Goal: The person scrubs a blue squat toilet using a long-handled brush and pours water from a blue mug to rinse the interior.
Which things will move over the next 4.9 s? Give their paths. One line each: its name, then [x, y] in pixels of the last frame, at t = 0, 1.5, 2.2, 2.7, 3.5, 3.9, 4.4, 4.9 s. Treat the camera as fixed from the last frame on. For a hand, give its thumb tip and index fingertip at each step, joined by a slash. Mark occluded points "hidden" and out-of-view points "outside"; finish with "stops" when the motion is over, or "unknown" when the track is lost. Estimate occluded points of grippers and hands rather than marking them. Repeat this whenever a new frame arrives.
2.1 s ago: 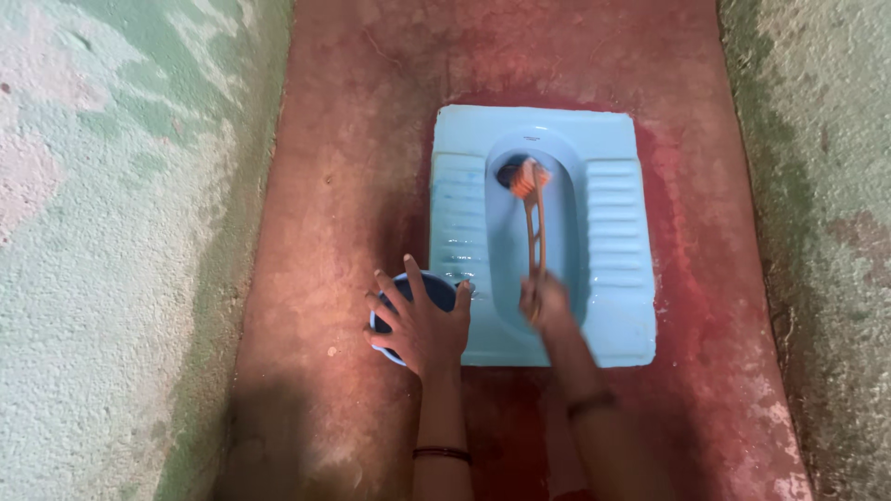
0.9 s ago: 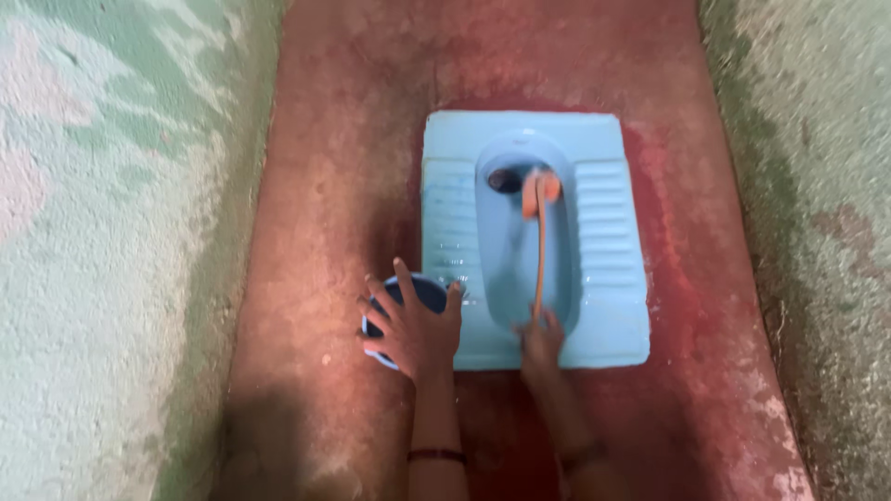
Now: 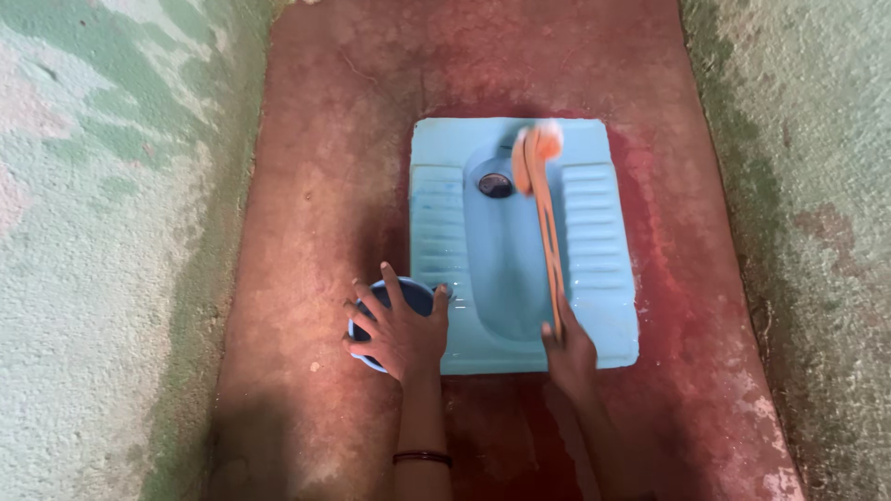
orange long-handled toilet brush: [546, 223] [605, 198] [489, 204] [487, 254] [505, 228] [504, 237] [492, 279] [489, 266]
blue plastic mug: [393, 323] [390, 319] [345, 336] stops
left hand: [445, 291]/[383, 266] [448, 317]/[382, 258] [411, 321]/[332, 271] stops
right hand: [542, 324]/[562, 288] [622, 287]/[612, 233] [509, 295]/[496, 239] [500, 327]/[500, 274] [516, 315]/[514, 262] [520, 314]/[508, 279] [503, 349]/[500, 306] [492, 334]/[492, 295]

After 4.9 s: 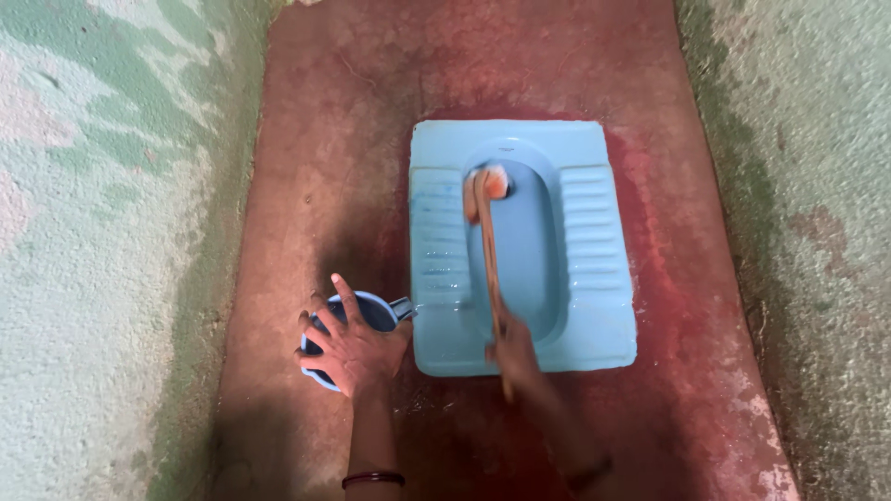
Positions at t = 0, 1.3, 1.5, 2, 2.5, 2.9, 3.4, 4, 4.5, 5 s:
orange long-handled toilet brush: [491, 267] [500, 321] [500, 316] [515, 354] [493, 250] [496, 259] [508, 296] [504, 275] [513, 333] [521, 364]
blue plastic mug: [349, 340] [360, 353] [347, 325] [352, 358] [363, 371] [361, 370] [360, 367] stops
left hand: [414, 324]/[334, 277] [417, 333]/[350, 295] [408, 312]/[341, 272] [413, 363]/[357, 303] [417, 374]/[367, 317] [415, 368]/[363, 313] [415, 369]/[364, 311] stops
right hand: [496, 335]/[496, 296] [492, 348]/[505, 323] [499, 356]/[510, 319] [513, 407]/[528, 353] [505, 314]/[503, 268] [511, 316]/[505, 267] [531, 349]/[518, 302] [523, 334]/[512, 279] [528, 380]/[517, 327] [530, 398]/[521, 377]

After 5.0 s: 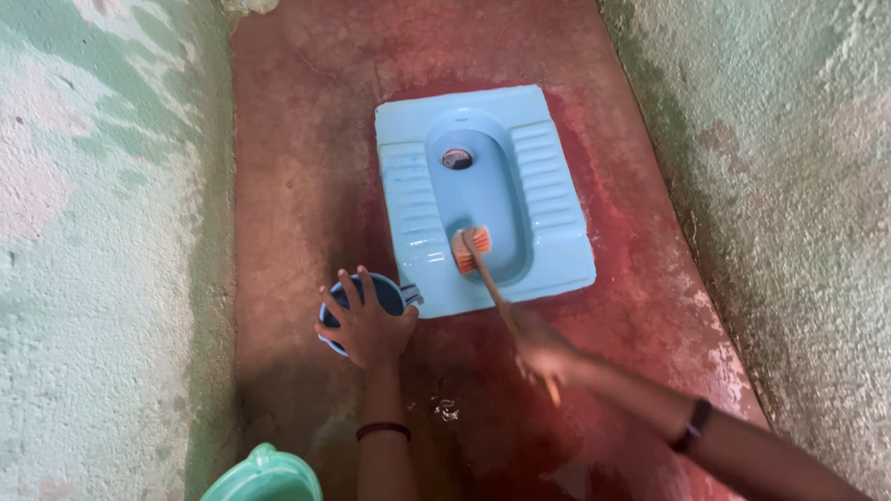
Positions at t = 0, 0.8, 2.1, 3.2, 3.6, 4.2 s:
orange long-handled toilet brush: [500, 302] [535, 292] [505, 225] [491, 193] [505, 182] [510, 173]
right hand: [510, 327]/[501, 314] [609, 334]/[568, 308] [530, 278]/[509, 246] [517, 241]/[512, 222] [507, 209]/[509, 181] [515, 203]/[513, 183]

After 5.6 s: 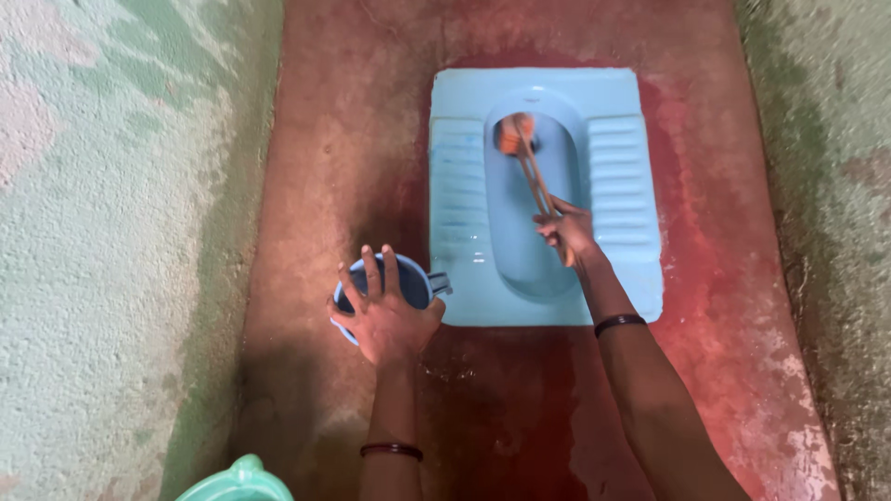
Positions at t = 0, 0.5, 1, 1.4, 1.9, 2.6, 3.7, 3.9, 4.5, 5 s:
orange long-handled toilet brush: [536, 181] [535, 175] [541, 252] [564, 229] [569, 213] [560, 193] [554, 213] [523, 179] [539, 189] [536, 169]
right hand: [545, 229]/[543, 201] [526, 230]/[529, 206] [533, 293]/[548, 261] [568, 265]/[568, 252] [564, 245]/[568, 232] [551, 228]/[557, 212] [571, 238]/[564, 229] [526, 214]/[527, 197] [531, 217]/[536, 197] [542, 206]/[544, 191]

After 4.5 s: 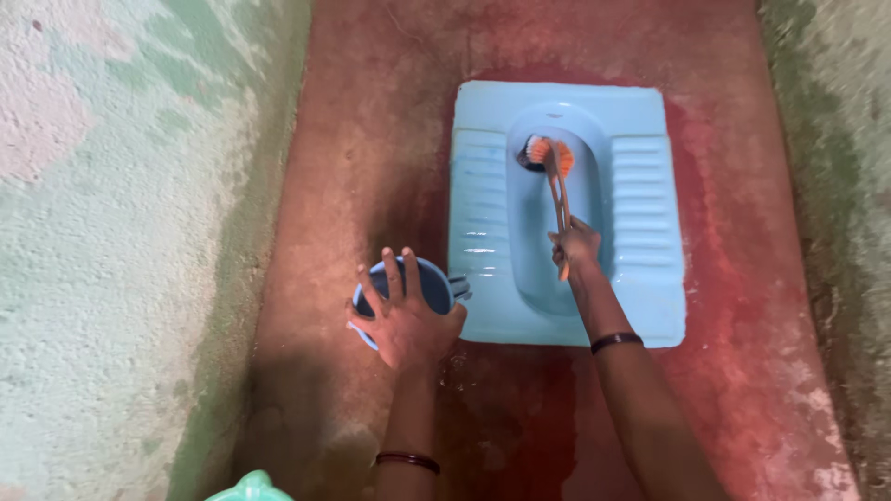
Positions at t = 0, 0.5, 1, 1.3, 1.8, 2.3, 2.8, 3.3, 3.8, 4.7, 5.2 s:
orange long-handled toilet brush: [560, 199] [558, 179] [524, 218] [566, 180] [542, 238] [563, 257] [584, 295] [617, 349] [705, 361] [668, 436] [654, 456]
blue plastic mug: [404, 302] [403, 300] [403, 298] [399, 295] [404, 295] [396, 292] [390, 259] [512, 361] [606, 343] [437, 324] [382, 365]
left hand: [459, 308]/[405, 245] [457, 307]/[405, 245] [453, 306]/[404, 245] [453, 307]/[402, 245] [456, 305]/[405, 242] [456, 295]/[398, 237] [444, 302]/[405, 268] [516, 380]/[502, 365] [628, 378]/[593, 352] [505, 349]/[467, 316] [471, 339]/[451, 315]
right hand: [551, 227]/[557, 208] [563, 217]/[565, 202] [533, 267]/[531, 235] [559, 213]/[565, 191] [558, 299]/[549, 256] [595, 326]/[578, 281] [619, 389]/[603, 334] [670, 432]/[638, 376] [775, 462]/[740, 400] outside/[674, 432] outside/[663, 448]

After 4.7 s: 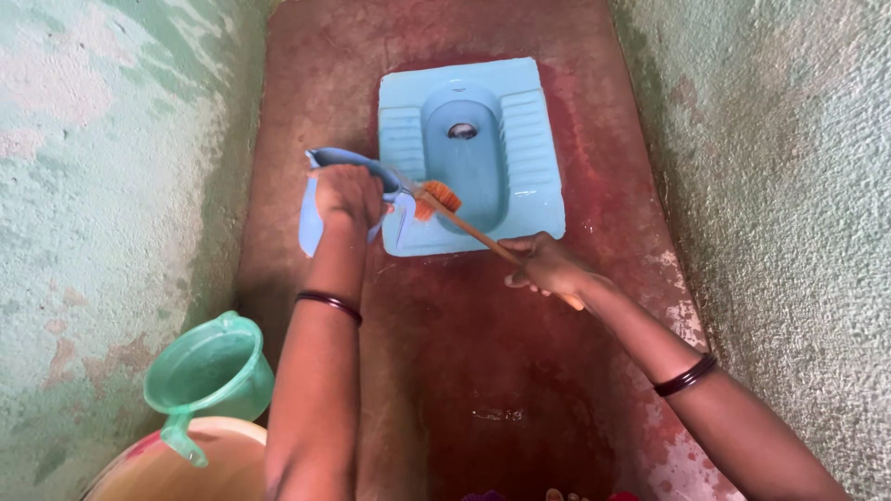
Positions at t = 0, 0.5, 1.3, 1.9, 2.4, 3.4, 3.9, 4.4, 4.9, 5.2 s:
orange long-handled toilet brush: [490, 242] [478, 250] [495, 164] [509, 246] [506, 245] [483, 200] [431, 150] [436, 179] [437, 206] [423, 155]
blue plastic mug: [345, 199] [327, 249] [300, 133] [330, 255] [335, 280] [334, 268] [337, 267] stops
left hand: [390, 210]/[367, 197] [384, 227]/[372, 216] [338, 165]/[316, 156] [358, 259]/[345, 273] [378, 295]/[358, 307] [377, 249]/[326, 228] [375, 244]/[327, 231] stops
right hand: [511, 284]/[502, 246] [507, 284]/[490, 251] [511, 195]/[511, 170] [522, 266]/[519, 248] [533, 271]/[520, 250] [516, 251]/[503, 212] [469, 203]/[448, 165] [484, 231]/[455, 197] [497, 259]/[464, 230] [472, 214]/[443, 180]

